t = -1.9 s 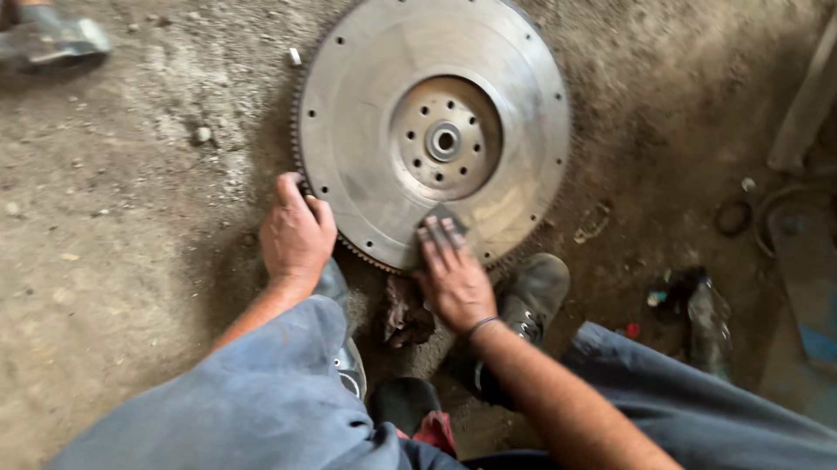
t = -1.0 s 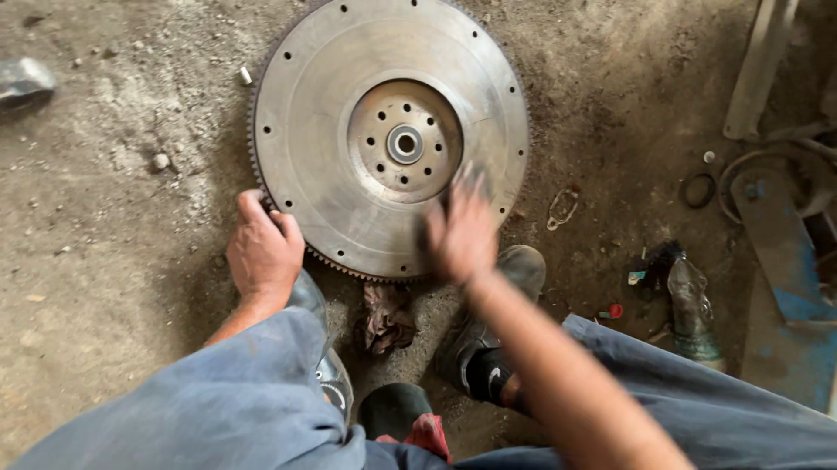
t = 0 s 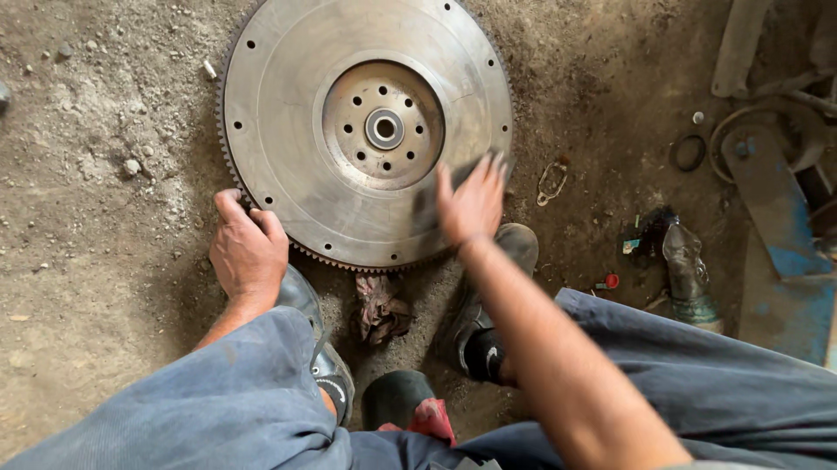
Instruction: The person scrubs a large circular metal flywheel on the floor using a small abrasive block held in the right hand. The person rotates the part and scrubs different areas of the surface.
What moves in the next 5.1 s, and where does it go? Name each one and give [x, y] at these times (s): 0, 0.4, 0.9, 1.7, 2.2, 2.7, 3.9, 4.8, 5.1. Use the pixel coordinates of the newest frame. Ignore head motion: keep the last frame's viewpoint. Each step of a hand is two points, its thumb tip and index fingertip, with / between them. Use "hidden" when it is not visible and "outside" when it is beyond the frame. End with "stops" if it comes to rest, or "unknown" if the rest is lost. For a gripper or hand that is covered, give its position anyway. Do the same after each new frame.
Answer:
small dark abrasive block: [492, 167] [498, 170] [502, 162] [452, 211] [424, 217] [441, 197] [462, 149] [465, 91] [472, 127]
right hand: [441, 165]/[494, 152] [452, 170]/[501, 159] [445, 175]/[499, 153] [394, 247]/[447, 200] [365, 267]/[415, 207] [386, 243]/[435, 185] [446, 173]/[458, 146] [451, 88]/[465, 89] [449, 121]/[461, 120]

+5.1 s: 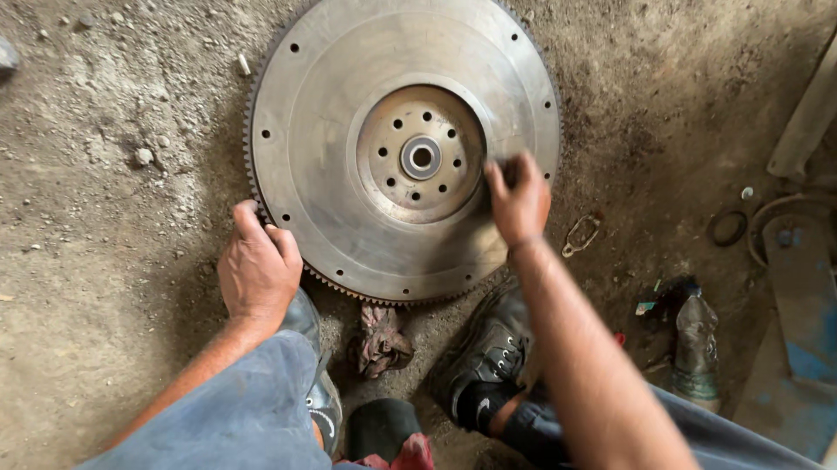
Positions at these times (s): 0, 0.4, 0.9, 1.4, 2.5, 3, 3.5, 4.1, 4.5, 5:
small dark abrasive block: [509, 171] [502, 176] [505, 181] [495, 195] [406, 251] [370, 208] [351, 168] [373, 217] [348, 154] [326, 144]
right hand: [486, 159]/[499, 160] [484, 171]/[498, 174] [491, 166]/[503, 166] [483, 191]/[496, 190] [391, 254]/[403, 245] [358, 207]/[373, 195] [335, 170]/[358, 162] [356, 217]/[375, 206] [334, 156]/[354, 152] [311, 142]/[329, 140]

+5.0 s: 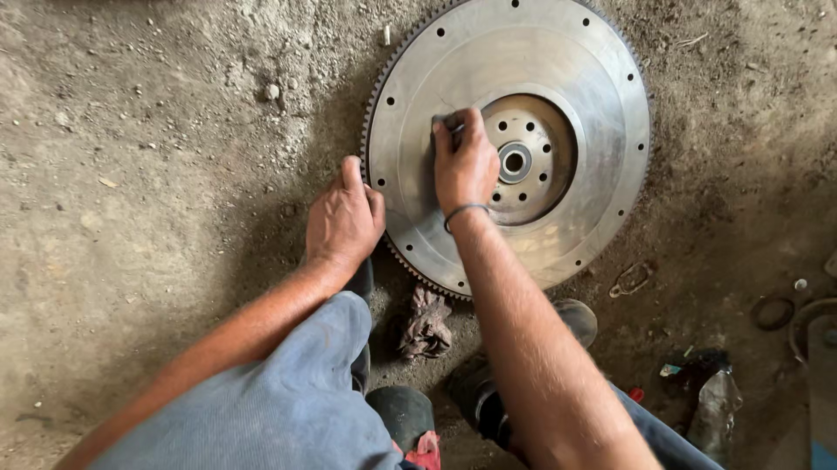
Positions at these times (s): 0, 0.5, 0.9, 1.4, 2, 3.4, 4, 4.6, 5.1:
small dark abrasive block: [449, 128] [442, 148] [454, 237] [470, 233] [449, 216] [397, 211] [374, 179] [408, 130] [504, 36]
left hand: [367, 189]/[355, 170] [370, 188]/[357, 168] [371, 187]/[357, 171] [367, 186]/[355, 168] [366, 185]/[352, 163] [354, 178]/[349, 163] [353, 174]/[349, 167] [359, 176]/[348, 168] [367, 173]/[357, 175]
right hand: [438, 122]/[452, 125] [433, 148]/[445, 148] [440, 237]/[448, 235] [459, 240]/[465, 234] [449, 223]/[451, 212] [388, 225]/[399, 216] [367, 196]/[373, 186] [403, 137]/[418, 129] [491, 44]/[506, 34]

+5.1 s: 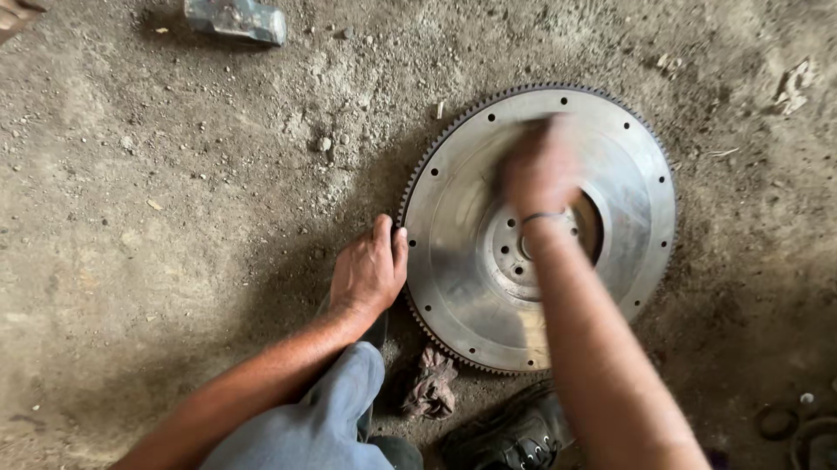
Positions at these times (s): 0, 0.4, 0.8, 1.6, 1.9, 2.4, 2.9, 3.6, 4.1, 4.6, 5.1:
small dark abrasive block: [541, 128] [504, 98] [441, 138] [542, 94] [428, 169] [431, 174] [433, 186] [434, 270] [428, 242] [421, 209] [417, 199]
left hand: [400, 234]/[390, 234] [403, 231]/[390, 233] [409, 230]/[392, 235] [411, 233]/[390, 220] [401, 226]/[388, 232] [398, 227]/[385, 232] [395, 229]/[386, 232] [400, 231]/[391, 231] [396, 228]/[389, 231] [380, 220]/[391, 258] [390, 226]/[385, 224]
right hand: [529, 133]/[543, 126] [489, 101]/[506, 96] [432, 146]/[444, 140] [520, 93]/[538, 85] [426, 176]/[437, 166] [424, 180]/[433, 170] [424, 186]/[433, 181] [418, 267]/[423, 263] [419, 249]/[426, 243] [412, 215]/[423, 211] [407, 217]/[417, 209]

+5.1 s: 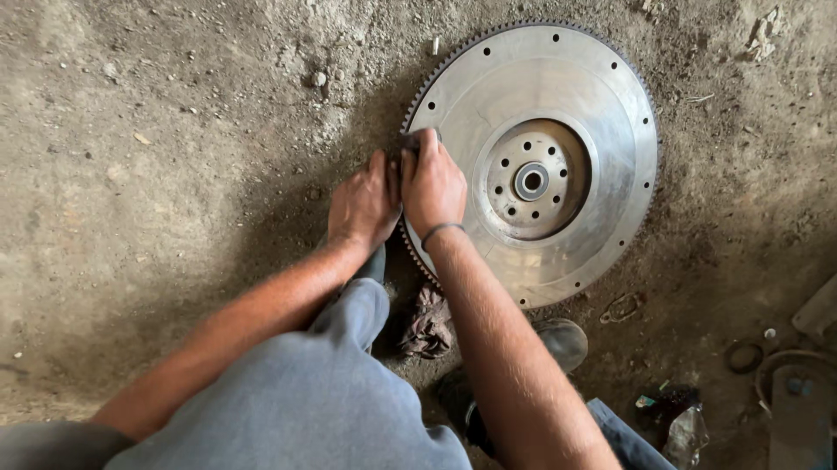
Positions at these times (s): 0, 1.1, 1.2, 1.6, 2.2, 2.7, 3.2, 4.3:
small dark abrasive block: [418, 140] [439, 244] [432, 207] [439, 242] [438, 244] [422, 220] [417, 188] [420, 154]
right hand: [408, 157]/[418, 150] [429, 246]/[436, 241] [425, 213]/[432, 208] [427, 249]/[435, 238] [425, 249]/[433, 243] [414, 229]/[425, 221] [405, 197]/[417, 188] [407, 160]/[416, 156]

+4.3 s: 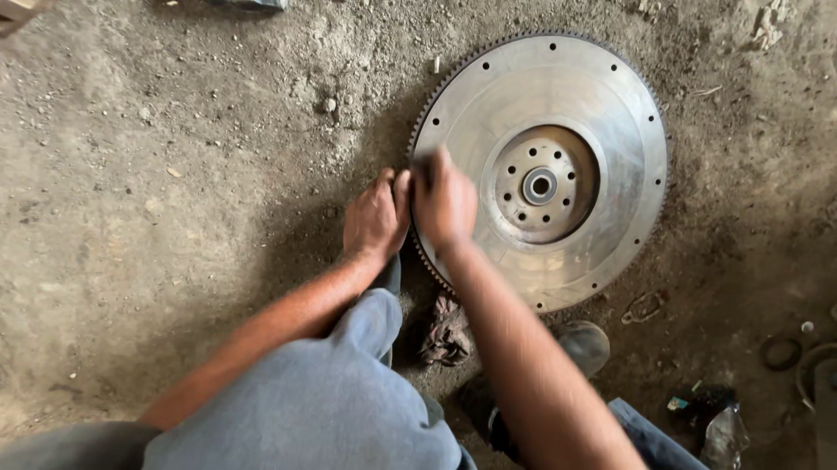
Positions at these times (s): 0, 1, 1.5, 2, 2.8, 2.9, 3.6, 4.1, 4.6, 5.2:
small dark abrasive block: [429, 162] [441, 146] [444, 173] [436, 190] [486, 113] [486, 108] [477, 197] [470, 158] [452, 130] [442, 165]
left hand: [404, 171]/[394, 171] [406, 174]/[388, 171] [405, 182]/[391, 191] [410, 179]/[393, 187] [411, 183]/[394, 185] [412, 183]/[393, 185] [411, 185]/[392, 196] stops
right hand: [417, 170]/[425, 164] [430, 149]/[441, 147] [433, 179]/[440, 173] [426, 196]/[433, 186] [475, 121]/[488, 117] [475, 119]/[487, 113] [469, 205]/[481, 198] [461, 168]/[473, 160] [439, 148]/[447, 141] [427, 176]/[442, 175]

